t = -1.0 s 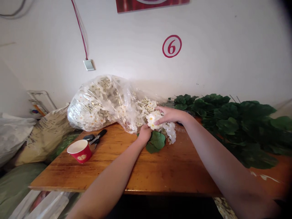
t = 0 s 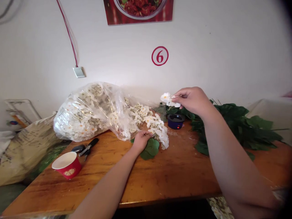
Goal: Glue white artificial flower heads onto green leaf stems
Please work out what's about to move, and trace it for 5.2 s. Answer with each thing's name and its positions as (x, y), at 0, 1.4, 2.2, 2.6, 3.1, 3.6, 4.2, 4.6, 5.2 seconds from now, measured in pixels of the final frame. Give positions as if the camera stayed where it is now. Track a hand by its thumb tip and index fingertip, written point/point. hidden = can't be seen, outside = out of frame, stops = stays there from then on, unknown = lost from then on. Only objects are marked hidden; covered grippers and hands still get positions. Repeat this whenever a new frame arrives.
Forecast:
white artificial flower head: (169, 99) (176, 113) (176, 115) (176, 113) (163, 127) (163, 126) (163, 126) (163, 126) (165, 128)
right hand: (170, 100)/(169, 100) (177, 112)/(177, 112) (177, 115)/(177, 115) (176, 112)/(177, 112) (164, 126)/(165, 125) (166, 125)/(165, 125) (165, 125)/(165, 125) (165, 125)/(164, 125) (163, 130)/(162, 126)

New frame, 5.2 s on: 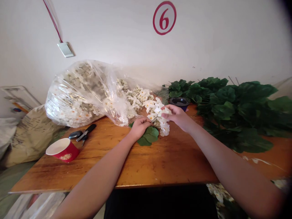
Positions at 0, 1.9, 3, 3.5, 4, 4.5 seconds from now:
leafy stem with white flowers: (152, 127) (139, 112) (143, 103) (148, 97) outside hidden
left hand: (151, 124)/(153, 125) (126, 108)/(128, 110) (126, 109)/(127, 109) (124, 110)/(126, 113) (124, 108)/(127, 116) (130, 110)/(132, 118)
right hand: (162, 115)/(161, 110) (162, 116)/(161, 121) (149, 132)/(149, 131) (151, 128)/(151, 127) (262, 97)/(271, 86) (187, 102)/(191, 93)

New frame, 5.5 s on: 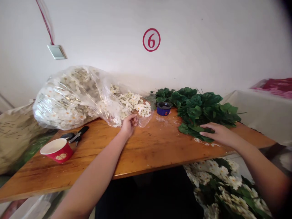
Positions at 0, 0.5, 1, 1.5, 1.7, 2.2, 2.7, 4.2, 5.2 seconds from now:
green leaf stem: (195, 130) (194, 128) (156, 119) (153, 126) (152, 127) (152, 130) (152, 131) (150, 132) (151, 127)
white artificial flower head: hidden hidden hidden hidden hidden hidden (140, 113) (139, 120) (162, 102)
left hand: (136, 116)/(134, 121) (140, 119)/(137, 123) (150, 130)/(150, 122) (151, 127)/(151, 125) (151, 131)/(150, 129) (147, 132)/(149, 129) (146, 132)/(148, 129) (140, 123)/(141, 124) (150, 131)/(143, 133)
right hand: (201, 133)/(200, 128) (205, 117)/(205, 116) (167, 118)/(171, 116) (155, 131)/(157, 128) (153, 131)/(153, 129) (143, 117)/(142, 118) (144, 116)/(142, 119) (141, 124)/(137, 118) (162, 101)/(163, 103)

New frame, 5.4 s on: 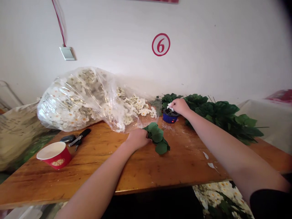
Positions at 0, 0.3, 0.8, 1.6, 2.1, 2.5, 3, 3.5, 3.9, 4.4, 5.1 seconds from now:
green leaf stem: (156, 137) (144, 137) (145, 144) (144, 141) (144, 141) (144, 141) (144, 141) (143, 141) stops
white artificial flower head: (170, 106) (179, 101) (168, 125) (166, 127) (165, 128) (164, 128) (164, 134) (160, 136) (161, 133) (163, 140) (163, 140)
left hand: (151, 141)/(145, 141) (136, 135)/(136, 133) (152, 142)/(154, 138) (152, 136)/(151, 136) (152, 135)/(151, 136) (152, 135)/(150, 136) (152, 136)/(151, 137) (152, 138)/(150, 137) (152, 135)/(151, 133) (137, 117)/(139, 119) (144, 125)/(142, 121)
right hand: (170, 106)/(171, 108) (178, 100)/(179, 102) (166, 122)/(166, 125) (163, 125)/(164, 128) (163, 125)/(163, 127) (162, 126)/(163, 128) (158, 137)/(160, 132) (157, 137)/(160, 140) (160, 135)/(162, 137) (151, 117)/(151, 117) (153, 115)/(150, 115)

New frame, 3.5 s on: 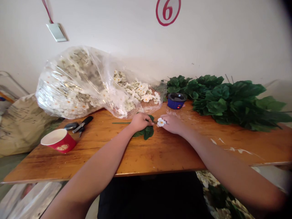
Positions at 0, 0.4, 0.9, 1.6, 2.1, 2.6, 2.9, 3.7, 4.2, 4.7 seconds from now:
white artificial flower head: (162, 122) (164, 120) (165, 127) stops
white artificial flower head: hidden hidden (152, 98) (152, 99) (143, 106) (134, 104) (135, 103) (144, 111) (146, 113) (159, 104)
left hand: (154, 124)/(152, 124) (154, 122)/(153, 120) (137, 103)/(140, 105) (145, 111)/(143, 107) (151, 118)/(149, 111) (137, 105)/(139, 100) (142, 105)/(140, 99) (151, 114)/(150, 102) (151, 117)/(148, 102) (147, 112)/(145, 111)
right hand: (160, 124)/(162, 127) (163, 122)/(165, 124) (153, 103)/(152, 103) (155, 100)/(152, 100) (153, 115)/(145, 113) (153, 116)/(149, 111) (148, 113)/(150, 110) (146, 122)/(148, 99) (149, 112)/(147, 107) (161, 102)/(161, 102)

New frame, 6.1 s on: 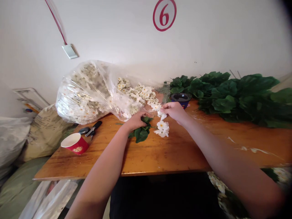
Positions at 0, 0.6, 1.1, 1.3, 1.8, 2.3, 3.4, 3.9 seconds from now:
green leaf stem: (141, 130) (140, 129) (143, 128) (146, 129) stops
white artificial flower head: (162, 128) (161, 126) (164, 129) (170, 123) (171, 125) stops
white artificial flower head: (159, 110) (158, 110) (165, 104) (173, 95) (175, 92) (177, 90) (162, 112) (163, 112)
left hand: (146, 125)/(150, 117) (145, 121)/(147, 121) (150, 120)/(150, 120) (151, 117)/(151, 118) (155, 119)/(152, 120) (155, 119)/(152, 121) (152, 121)/(152, 121) (152, 121)/(151, 121)
right hand: (160, 110)/(161, 111) (159, 111)/(160, 111) (165, 102)/(166, 103) (175, 92)/(176, 92) (180, 91)/(179, 91) (181, 90)/(181, 90) (162, 111)/(164, 112) (163, 110)/(164, 111)

